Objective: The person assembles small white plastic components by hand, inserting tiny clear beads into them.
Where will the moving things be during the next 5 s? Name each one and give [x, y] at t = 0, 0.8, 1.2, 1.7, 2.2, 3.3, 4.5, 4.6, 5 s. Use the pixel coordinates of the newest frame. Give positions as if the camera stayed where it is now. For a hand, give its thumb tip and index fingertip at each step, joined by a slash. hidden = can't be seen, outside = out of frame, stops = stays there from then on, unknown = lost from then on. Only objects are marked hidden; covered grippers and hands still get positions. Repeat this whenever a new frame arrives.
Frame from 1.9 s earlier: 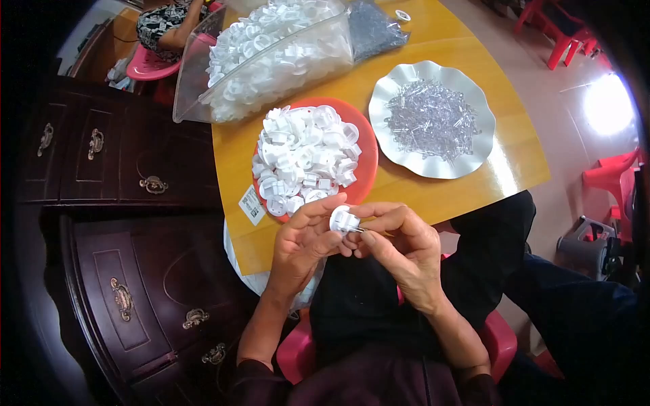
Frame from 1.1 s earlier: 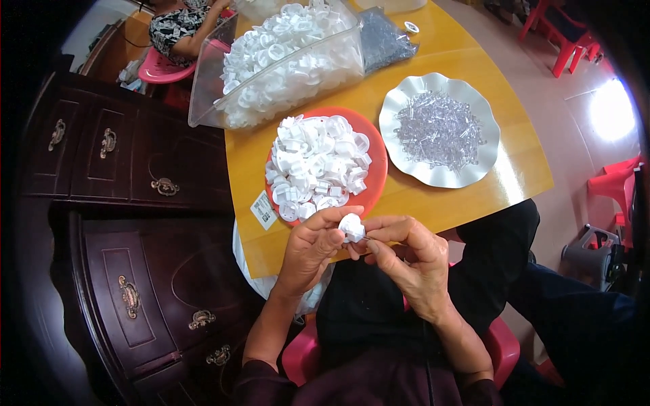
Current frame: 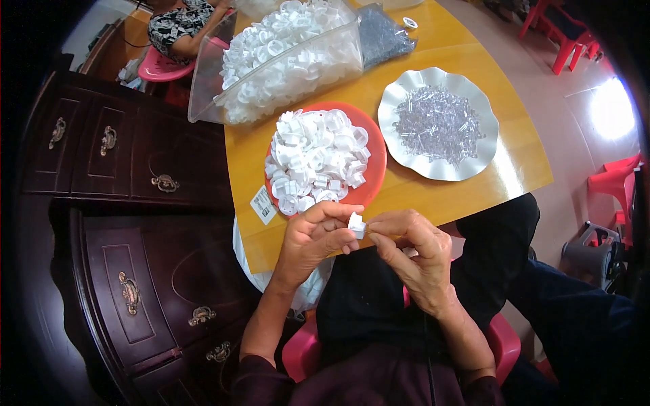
white plastic component: [356, 225] [367, 228] [374, 221] [259, 32] hidden hidden hidden hidden hidden
tiny clear plastic pin: [367, 230] [377, 231] [382, 222] hidden hidden hidden hidden hidden hidden
tiny clear plastic pin: hidden hidden hidden hidden hidden [434, 140] [361, 272] [356, 267] [355, 251]
left hand: [350, 232]/[356, 206] [364, 247]/[367, 206] [370, 240]/[375, 202] [272, 45]/[262, 17] [345, 130]/[357, 100] [435, 158]/[442, 132] [359, 281]/[356, 272] [347, 274]/[346, 263] [309, 219]/[305, 199]
right hand: [376, 239]/[378, 226] [385, 232]/[385, 230] [387, 227]/[388, 223] [440, 150]/[442, 134] [446, 147]/[447, 139] [443, 142]/[445, 147] [366, 264]/[361, 268] [365, 262]/[362, 266] [367, 250]/[367, 249]

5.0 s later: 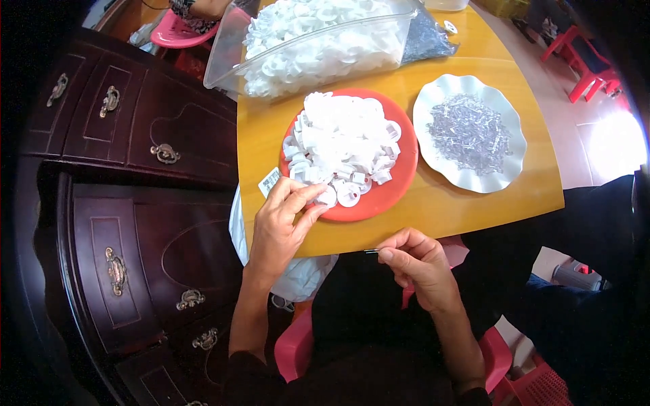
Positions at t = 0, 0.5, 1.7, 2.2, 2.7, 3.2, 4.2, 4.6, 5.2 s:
white plastic component: [325, 196] [364, 214] [371, 210] [379, 218] [387, 229] [407, 191] hidden hidden hidden
tiny clear plastic pin: [372, 251] [371, 229] [384, 218] [388, 222] [395, 230] [415, 198] hidden hidden hidden
tiny clear plastic pin: hidden hidden hidden hidden hidden hidden hidden [482, 139] [414, 211]
left hand: [324, 211]/[323, 188] [359, 226]/[362, 206] [365, 220]/[368, 193] [369, 236]/[375, 197] [378, 251]/[384, 217] [395, 211]/[401, 182] [310, 13]/[310, 5] [306, 7]/outside [412, 240]/[412, 205]
right hand: [385, 251]/[384, 250] [381, 234]/[386, 224] [390, 227]/[395, 219] [394, 228]/[399, 220] [400, 232]/[402, 230] [418, 212]/[418, 206] [479, 154]/[482, 152] [490, 146]/[488, 141] [424, 215]/[413, 208]

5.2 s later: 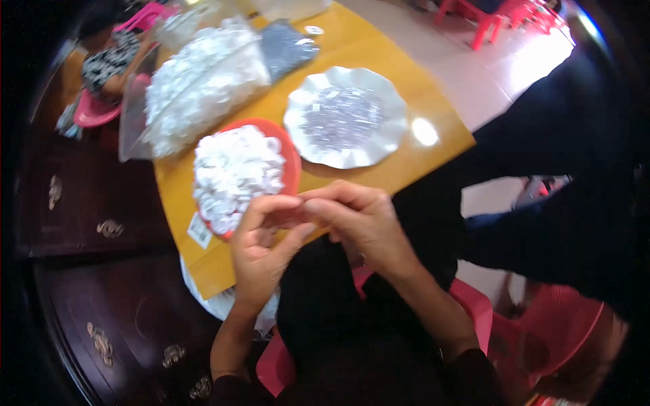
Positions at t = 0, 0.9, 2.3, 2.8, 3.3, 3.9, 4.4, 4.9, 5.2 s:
white plastic component: hidden hidden hidden [245, 224] [270, 235] [268, 236] stops
tiny clear plastic pin: [303, 205] [290, 259] [292, 239] [284, 239] [286, 239] [277, 248] [281, 244] stops
left hand: [310, 231]/[296, 201] [281, 266]/[275, 256] [238, 220]/[218, 203] [254, 234]/[232, 217] [276, 252]/[251, 224] [277, 252]/[249, 237] [271, 252]/[252, 230] [274, 253]/[251, 225] [276, 257]/[251, 231]
right hand: [311, 205]/[304, 203] [303, 260]/[290, 245] [300, 240]/[301, 239] [291, 235]/[294, 227] [291, 244]/[291, 234] [285, 255]/[285, 245] [285, 248]/[287, 242] stops

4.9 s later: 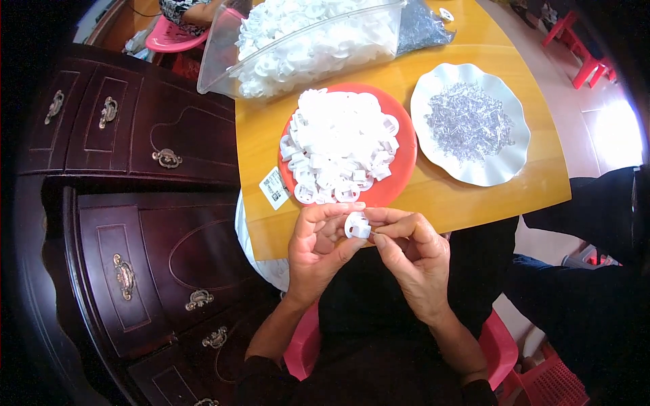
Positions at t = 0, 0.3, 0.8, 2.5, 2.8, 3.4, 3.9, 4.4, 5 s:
white plastic component: [356, 226] [358, 229] [361, 232] [397, 219] outside hidden hidden hidden hidden
tiny clear plastic pin: [372, 232] [372, 234] [375, 234] [404, 220] hidden hidden hidden hidden hidden
tiny clear plastic pin: hidden hidden hidden hidden hidden [457, 181] [437, 197] [379, 234] [381, 234]
left hand: [359, 243]/[344, 206] [359, 247]/[343, 212] [363, 253]/[355, 226] [391, 235]/[389, 215] [294, 5]/outside [392, 159]/[409, 138] [388, 221]/[398, 201] [372, 240]/[372, 236] [318, 209]/[303, 196]
right hand: [377, 240]/[378, 234] [378, 241]/[380, 238] [386, 237]/[385, 238] [410, 225]/[410, 222] [477, 178]/[484, 169] [462, 190]/[467, 178] [452, 194]/[444, 194] [387, 236]/[389, 233] [389, 239]/[393, 237]

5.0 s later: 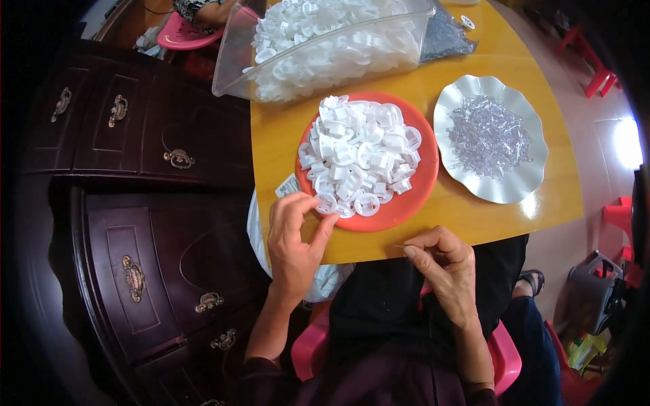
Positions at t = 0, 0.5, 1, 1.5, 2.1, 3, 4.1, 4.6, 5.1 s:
white plastic component: [326, 203] [327, 203] [355, 246] [377, 249] [376, 245] [381, 248] [394, 261] [431, 219] hidden
tiny clear plastic pin: [398, 246] [394, 250] [384, 252] [388, 255] [386, 253] [391, 252] [397, 260] [427, 223] hidden
left hand: [336, 218]/[321, 205] [332, 210]/[318, 195] [344, 248]/[340, 240] [364, 256]/[370, 243] [365, 258]/[367, 225] [371, 263]/[374, 230] [390, 277]/[385, 251] [407, 232]/[410, 202] outside
right hand: [406, 251]/[410, 250] [404, 255]/[407, 252] [394, 258]/[396, 252] [393, 262]/[393, 254] [390, 260]/[394, 251] [396, 258]/[400, 252] [402, 261]/[401, 260] [436, 228]/[438, 223] [523, 172]/[534, 155]

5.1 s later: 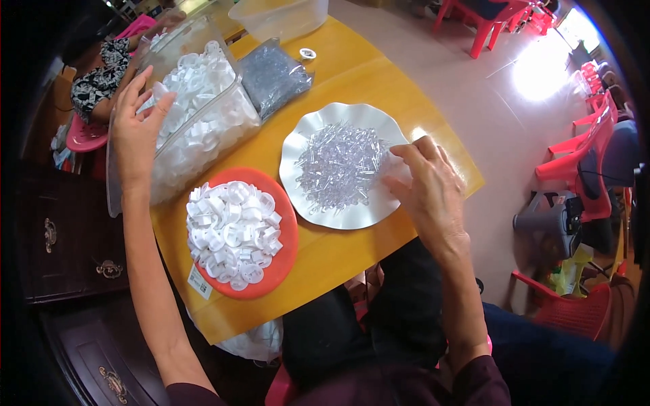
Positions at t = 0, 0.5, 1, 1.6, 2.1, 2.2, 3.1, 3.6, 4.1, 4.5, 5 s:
white plastic component: hidden hidden hidden hidden hidden hidden [203, 237] [271, 290] [279, 293] [281, 294] [287, 296]
tiny clear plastic pin: hidden hidden [369, 163] [338, 224] [302, 294] [298, 300] [298, 292] [287, 299] [292, 297] [294, 296] [298, 296]
left hand: [166, 94]/[153, 72] [180, 101]/[172, 87] [157, 98]/[151, 80] [294, 259]/[294, 236] [296, 298]/[294, 293] [292, 305]/[290, 300] [212, 248]/[196, 224] [279, 305]/[260, 277] [286, 307]/[266, 282] [288, 307]/[271, 284] [290, 306]/[279, 291]
right hand: [395, 179]/[401, 157] [365, 172]/[367, 163] [376, 171]/[379, 164] [345, 223]/[350, 207] [306, 296]/[306, 286] [304, 302]/[303, 293] [306, 295]/[306, 291] [295, 302]/[295, 294] [299, 300]/[301, 295] [301, 299]/[303, 293] [306, 299]/[305, 293]

